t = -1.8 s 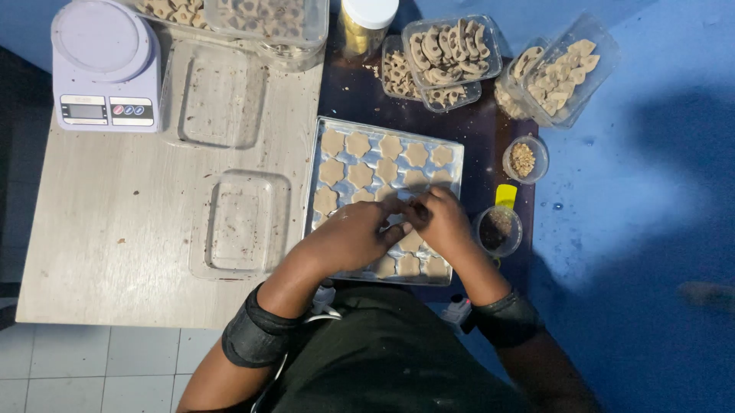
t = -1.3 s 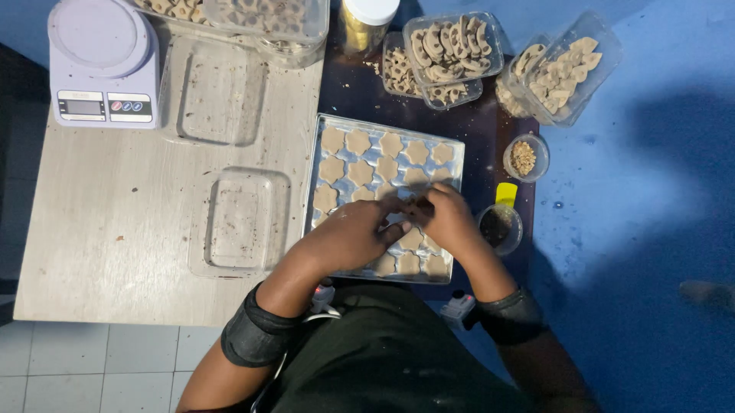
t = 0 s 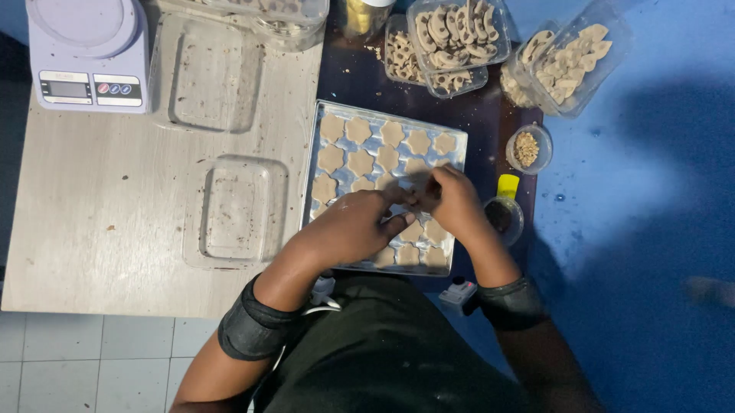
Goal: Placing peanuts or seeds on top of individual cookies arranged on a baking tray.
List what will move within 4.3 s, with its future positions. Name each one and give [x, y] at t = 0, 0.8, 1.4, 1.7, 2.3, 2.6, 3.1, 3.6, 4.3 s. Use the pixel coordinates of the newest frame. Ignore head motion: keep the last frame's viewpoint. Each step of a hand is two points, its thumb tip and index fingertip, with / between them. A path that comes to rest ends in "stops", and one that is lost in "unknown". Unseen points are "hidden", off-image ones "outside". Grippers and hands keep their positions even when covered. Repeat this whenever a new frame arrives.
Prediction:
left hand: [411, 221]/[406, 196] [410, 219]/[407, 198] [407, 225]/[408, 199] [406, 226]/[408, 198] [408, 219]/[402, 187] [408, 221]/[401, 193] [402, 222]/[397, 195] [406, 224]/[399, 203] [431, 232]/[431, 220]
right hand: [415, 199]/[428, 185] [414, 189]/[428, 181] [417, 189]/[426, 179] [412, 190]/[416, 182] [415, 188]/[420, 179] [409, 188]/[422, 182] [411, 188]/[425, 184] [414, 187]/[423, 181] [454, 193]/[456, 186]

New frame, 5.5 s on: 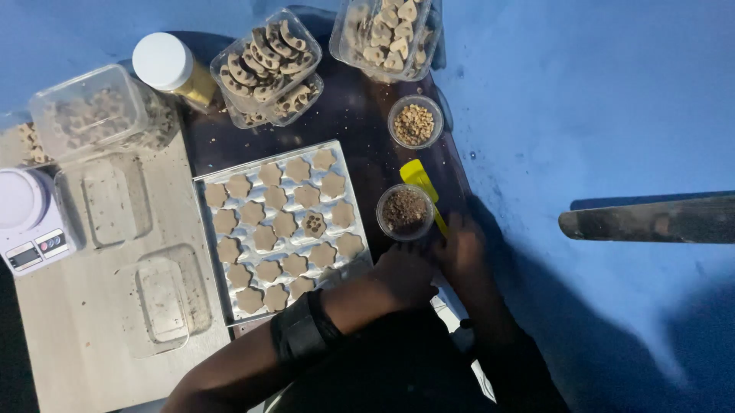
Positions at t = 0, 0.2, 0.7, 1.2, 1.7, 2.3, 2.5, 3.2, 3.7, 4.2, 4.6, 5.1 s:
yellow plastic spatula: [426, 189] [450, 189] [373, 212] [342, 226] [333, 223] [328, 229] [326, 232] [235, 243] [192, 264] [194, 266] [191, 267] [188, 263]
flower-shaped cookie with chocolate chips: [314, 224] [314, 224] [314, 224] [314, 224] [314, 224] [303, 229] [300, 234] [203, 261] [165, 281] [163, 281] [150, 285] [145, 282]
left hand: [434, 297]/[428, 282] [425, 292]/[418, 272] [332, 275]/[331, 262] [296, 286]/[286, 258] [296, 285]/[289, 261] [294, 287]/[288, 263] [292, 287]/[285, 262] [168, 331]/[163, 317] [155, 331]/[141, 315] [173, 314]/[134, 300] [176, 309]/[134, 294] [173, 306]/[130, 295]
right hand: [438, 238]/[449, 220] [450, 235]/[461, 219] [388, 229]/[393, 216] [342, 237]/[343, 229] [336, 235]/[336, 226] [329, 238]/[331, 230] [329, 241]/[330, 234] [233, 258]/[227, 240] [183, 278]/[185, 265] [183, 280]/[183, 263] [181, 282]/[178, 263] [178, 280]/[175, 260]

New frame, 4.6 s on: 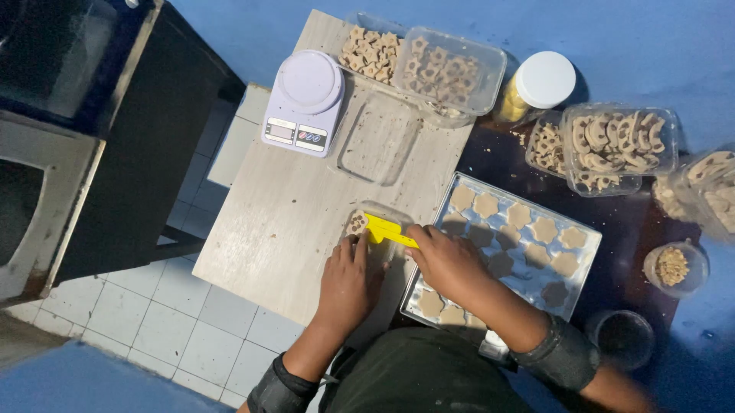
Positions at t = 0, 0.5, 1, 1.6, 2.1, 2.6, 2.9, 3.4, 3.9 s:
yellow plastic spatula: [392, 233] [401, 231] [439, 228] [620, 296] [613, 343] [646, 331] stops
left hand: [385, 268]/[363, 231] [389, 266]/[363, 231] [417, 272]/[410, 248] [678, 391]/[729, 371] outside/[680, 403] [599, 409]/[637, 381] [596, 408]/[624, 375] [588, 405]/[615, 372] [592, 404]/[621, 377]
right hand: [408, 252]/[413, 234] [421, 254]/[427, 235] [476, 259]/[475, 237] [683, 368]/[686, 353] [629, 399]/[632, 395] [640, 351]/[642, 342] [620, 340]/[621, 337] [623, 343]/[620, 331] [632, 343]/[639, 340]

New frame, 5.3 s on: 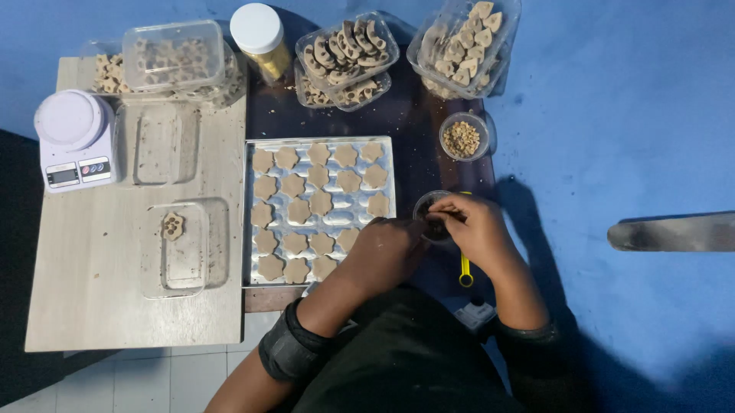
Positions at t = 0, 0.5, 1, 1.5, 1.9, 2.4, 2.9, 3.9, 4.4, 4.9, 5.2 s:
left hand: [427, 245]/[426, 232] [388, 245]/[388, 228] [305, 223]/[303, 201] [312, 228]/[306, 215] [310, 227]/[304, 221] [313, 226]/[307, 218] [311, 229]/[309, 222] [317, 234]/[311, 217] stops
right hand: [442, 216]/[433, 205] [421, 210]/[415, 201] [330, 196]/[329, 189] [321, 184]/[316, 181] [320, 191]/[316, 187] [320, 192]/[317, 187] [319, 196]/[307, 190] [324, 207]/[313, 191] [327, 210]/[315, 191] [313, 197]/[312, 191] [314, 194]/[316, 190]

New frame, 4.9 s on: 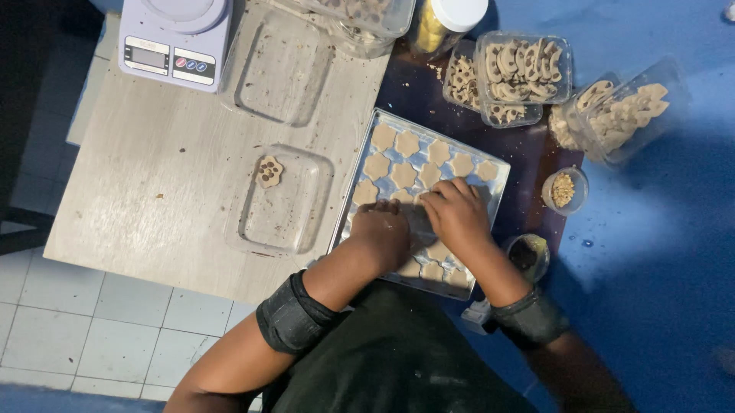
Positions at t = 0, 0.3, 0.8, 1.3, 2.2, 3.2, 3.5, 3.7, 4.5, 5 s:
left hand: [411, 245]/[398, 219] [406, 242]/[398, 215] [407, 242]/[398, 206] [403, 240]/[399, 212] [404, 244]/[398, 210] [410, 230]/[404, 194] [410, 229]/[409, 187] [407, 226]/[408, 184] [405, 226]/[411, 186] [401, 225]/[412, 187]
right hand: [424, 205]/[425, 198] [423, 201]/[426, 198] [434, 219]/[423, 199] [431, 207]/[423, 194] [435, 224]/[422, 196] [431, 221]/[416, 189] [425, 208]/[417, 190] [422, 206]/[414, 189] [429, 220]/[419, 194] [450, 207]/[444, 192]

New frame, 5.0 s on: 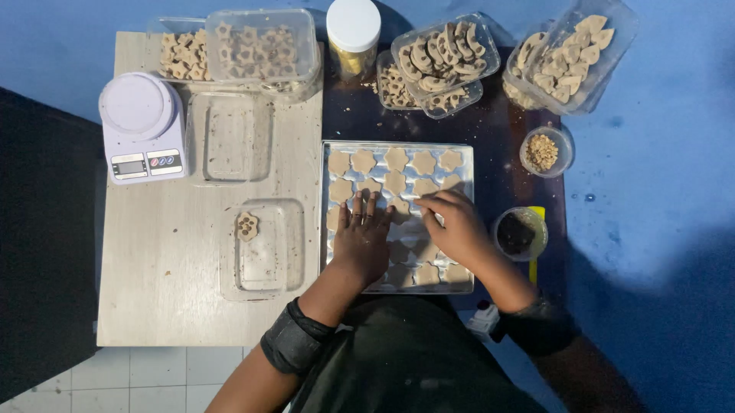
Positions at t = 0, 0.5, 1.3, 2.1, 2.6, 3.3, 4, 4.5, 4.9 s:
left hand: [388, 243]/[389, 205] [425, 273]/[429, 239] [516, 300]/[522, 246] [505, 285]/[514, 245] [501, 280]/[511, 246] [544, 265]/[556, 247] [574, 265]/[584, 251] stops
right hand: [424, 213]/[414, 202] [499, 213]/[496, 204] [535, 238]/[531, 225] [527, 241]/[526, 234] [539, 246]/[541, 236] [556, 245]/[552, 239] [565, 249]/[561, 253] [566, 244]/[560, 249] [561, 249]/[562, 247]

